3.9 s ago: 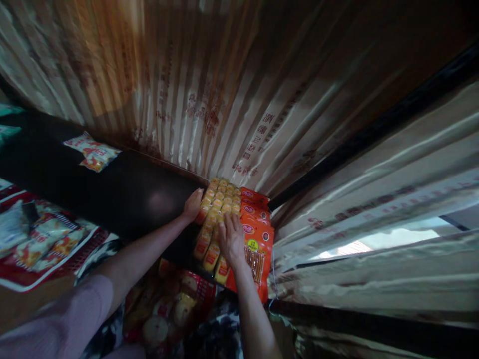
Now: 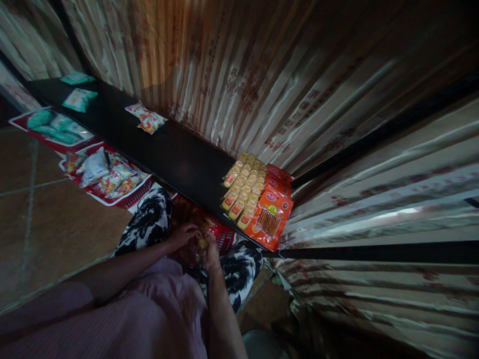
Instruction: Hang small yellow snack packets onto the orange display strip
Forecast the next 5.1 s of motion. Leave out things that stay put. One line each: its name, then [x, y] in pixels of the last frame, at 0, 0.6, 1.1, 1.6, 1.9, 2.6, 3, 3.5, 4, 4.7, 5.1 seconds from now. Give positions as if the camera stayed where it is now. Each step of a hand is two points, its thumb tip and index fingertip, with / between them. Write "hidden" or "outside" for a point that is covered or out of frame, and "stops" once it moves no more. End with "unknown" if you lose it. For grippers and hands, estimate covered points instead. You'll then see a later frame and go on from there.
small yellow snack packet: [201, 241] [201, 237] [200, 234] [199, 232] [200, 230] [203, 225] [204, 220] [215, 206] [219, 191] [226, 183] [229, 179]
left hand: [196, 232]/[199, 230] [192, 235]/[194, 237] [189, 233]/[190, 238] [189, 235]/[191, 237] [191, 232]/[192, 236] [194, 230]/[194, 226] [196, 226]/[197, 224] [206, 211]/[208, 208] [212, 196]/[213, 192] [220, 188]/[221, 188] [222, 184]/[223, 183]
right hand: [205, 234]/[203, 231] [212, 231]/[207, 233] [206, 231]/[205, 237] [203, 233]/[202, 237] [202, 232]/[200, 235] [202, 233]/[202, 228] [204, 228]/[203, 222] [215, 215]/[215, 208] [215, 205]/[221, 193] [217, 196]/[222, 188] [220, 189]/[223, 183]

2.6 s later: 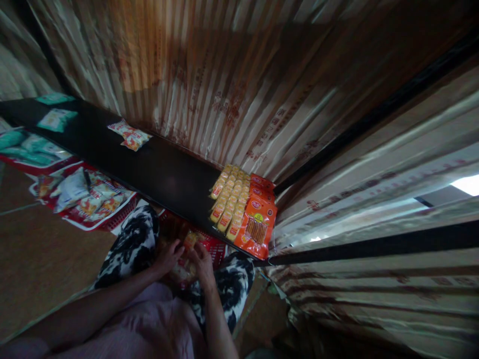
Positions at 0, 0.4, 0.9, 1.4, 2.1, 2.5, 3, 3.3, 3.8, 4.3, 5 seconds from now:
small yellow snack packet: [191, 241] [192, 236] [201, 220] [205, 204] [212, 195] [215, 191] [217, 192] stops
left hand: [182, 247]/[183, 242] [184, 243]/[186, 241] [193, 226]/[196, 223] [199, 209]/[200, 206] [206, 201]/[208, 201] [208, 197]/[209, 195] [210, 198]/[212, 196] [210, 198]/[212, 196] [211, 199]/[214, 195] [210, 199]/[213, 195] [213, 182]/[216, 178]
right hand: [190, 249]/[190, 244] [192, 244]/[191, 237] [202, 230]/[202, 222] [202, 219]/[207, 206] [204, 209]/[208, 200] [206, 202]/[209, 195] [206, 203]/[211, 195] [206, 202]/[212, 195] [204, 204]/[210, 196] [203, 206]/[209, 197] [231, 201]/[235, 192]

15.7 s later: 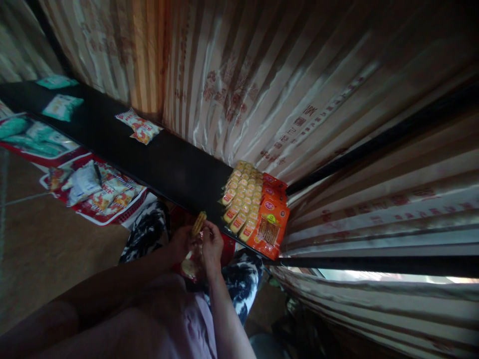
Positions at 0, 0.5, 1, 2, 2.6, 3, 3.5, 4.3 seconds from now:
small yellow snack packet: [198, 224] [200, 217] [203, 210] [213, 207] [219, 202] [225, 199] [228, 199] [226, 202]
left hand: [196, 229]/[199, 229] [195, 219]/[199, 221] unknown
right hand: [207, 228]/[203, 222] [207, 222]/[204, 215] [206, 218]/[206, 211] [214, 214]/[213, 210] [221, 212]/[223, 205] [223, 213]/[225, 203] [223, 214]/[224, 204] [231, 219]/[234, 208]

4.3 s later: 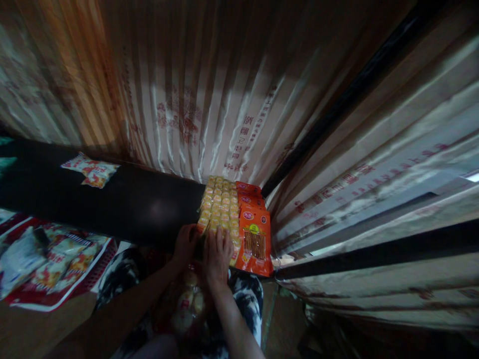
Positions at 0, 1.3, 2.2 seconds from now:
right hand: [209, 245]/[210, 231] [215, 244]/[225, 231] [214, 247]/[224, 232]

